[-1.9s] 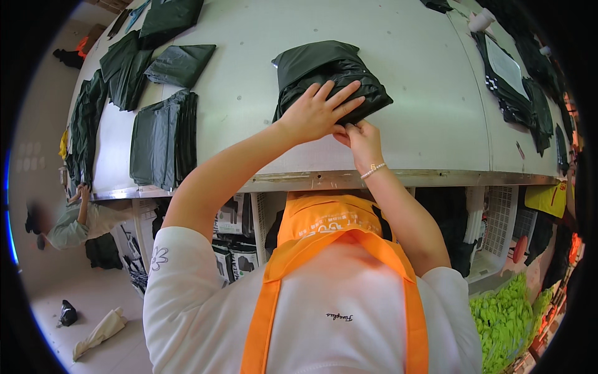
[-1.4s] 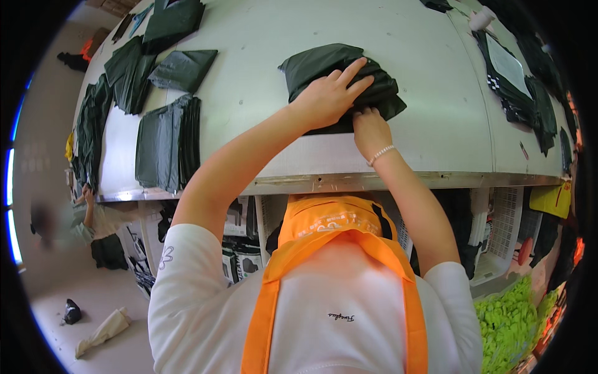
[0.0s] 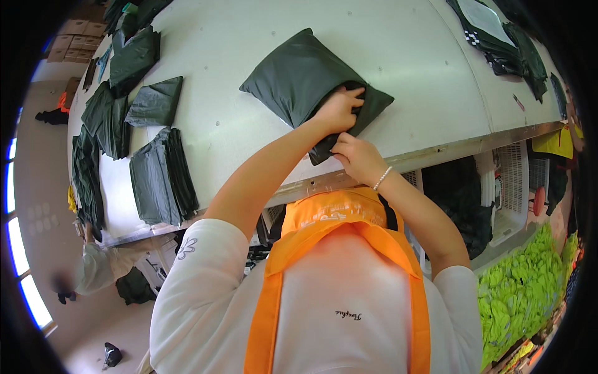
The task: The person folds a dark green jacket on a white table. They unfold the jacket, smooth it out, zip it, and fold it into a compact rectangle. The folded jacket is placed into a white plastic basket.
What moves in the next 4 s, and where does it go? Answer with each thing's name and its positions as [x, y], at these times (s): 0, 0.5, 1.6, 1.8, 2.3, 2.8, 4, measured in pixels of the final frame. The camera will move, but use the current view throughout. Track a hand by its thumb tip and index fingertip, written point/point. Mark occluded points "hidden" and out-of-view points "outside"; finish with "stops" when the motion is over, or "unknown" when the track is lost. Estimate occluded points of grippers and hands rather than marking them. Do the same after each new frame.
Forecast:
dark green packed jacket pouch: [313, 89] [321, 91] [309, 139] [304, 140] [310, 138] [316, 142] [319, 136]
left hand: [355, 112]/[364, 103] [352, 134]/[367, 110] [339, 128]/[342, 97] [336, 122]/[333, 99] [335, 109]/[329, 85] [329, 87]/[328, 87] [343, 101]/[321, 95]
right hand: [337, 156]/[337, 156] [364, 141]/[360, 140] [351, 113]/[356, 115] [337, 107]/[340, 109] [337, 87]/[337, 81] [336, 85]/[338, 87] [371, 175]/[369, 173]

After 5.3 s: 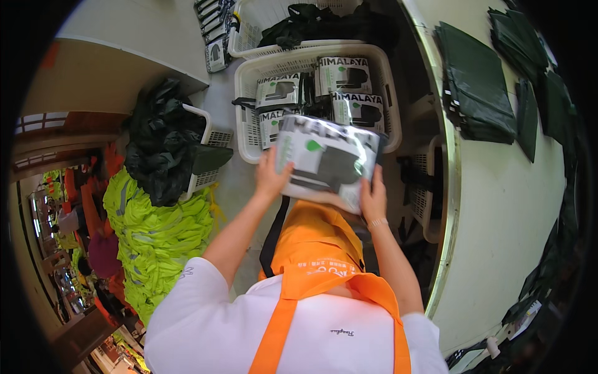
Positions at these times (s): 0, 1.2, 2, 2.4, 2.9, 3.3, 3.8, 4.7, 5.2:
dark green hooded jacket: hidden [318, 321] [322, 329] outside outside outside outside outside outside
left hand: [291, 165]/[270, 146] [414, 335]/[427, 339] [414, 334]/[422, 341] [357, 344]/[343, 340] outside [399, 370]/[400, 371] outside outside [430, 360]/[452, 371]
right hand: [360, 181]/[376, 166] [304, 303]/[302, 300] [310, 325]/[314, 322] outside outside outside [380, 370]/[388, 365] outside/[428, 363] outside

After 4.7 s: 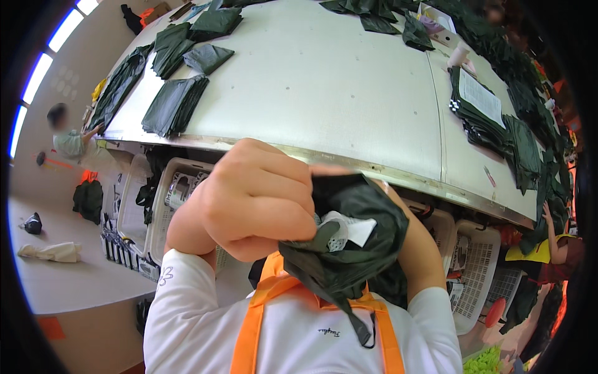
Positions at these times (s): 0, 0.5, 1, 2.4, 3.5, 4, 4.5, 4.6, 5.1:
dark green hooded jacket: [348, 238] [357, 203] [340, 191] [330, 99] [314, 102] [316, 100] [320, 99] [320, 105] [321, 114]
left hand: [297, 226]/[297, 223] [263, 168]/[283, 121] [225, 160]/[227, 157] [274, 70]/[276, 68] [326, 111]/[326, 115] [334, 78]/[337, 77] [305, 75]/[304, 75] [293, 72]/[286, 72] [331, 125]/[328, 119]
right hand: [329, 200]/[303, 165] [521, 232]/[529, 231] [551, 184]/[558, 197] [395, 87]/[400, 92] [372, 107]/[385, 108] [329, 123]/[331, 126] [377, 115]/[376, 103] [384, 107]/[382, 102] [391, 95]/[397, 103]

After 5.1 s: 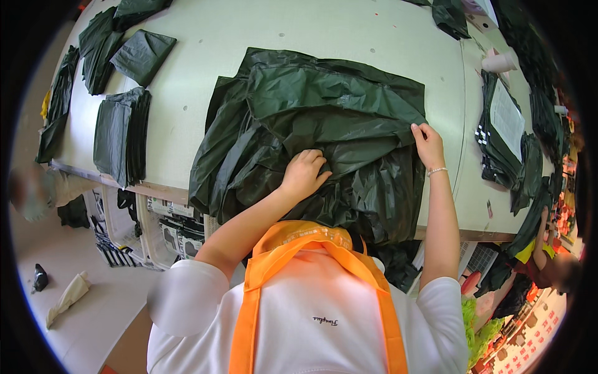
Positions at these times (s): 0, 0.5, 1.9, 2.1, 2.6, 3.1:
left hand: [329, 174]/[324, 162] [313, 161]/[312, 148] [257, 97]/[250, 89] [310, 104]/[314, 82] [330, 137]/[333, 126] [318, 160]/[325, 142]
right hand: [412, 125]/[417, 134] [406, 128]/[415, 121] [399, 113]/[407, 108] [347, 130]/[341, 106] [337, 170]/[337, 156] [343, 138]/[351, 131]

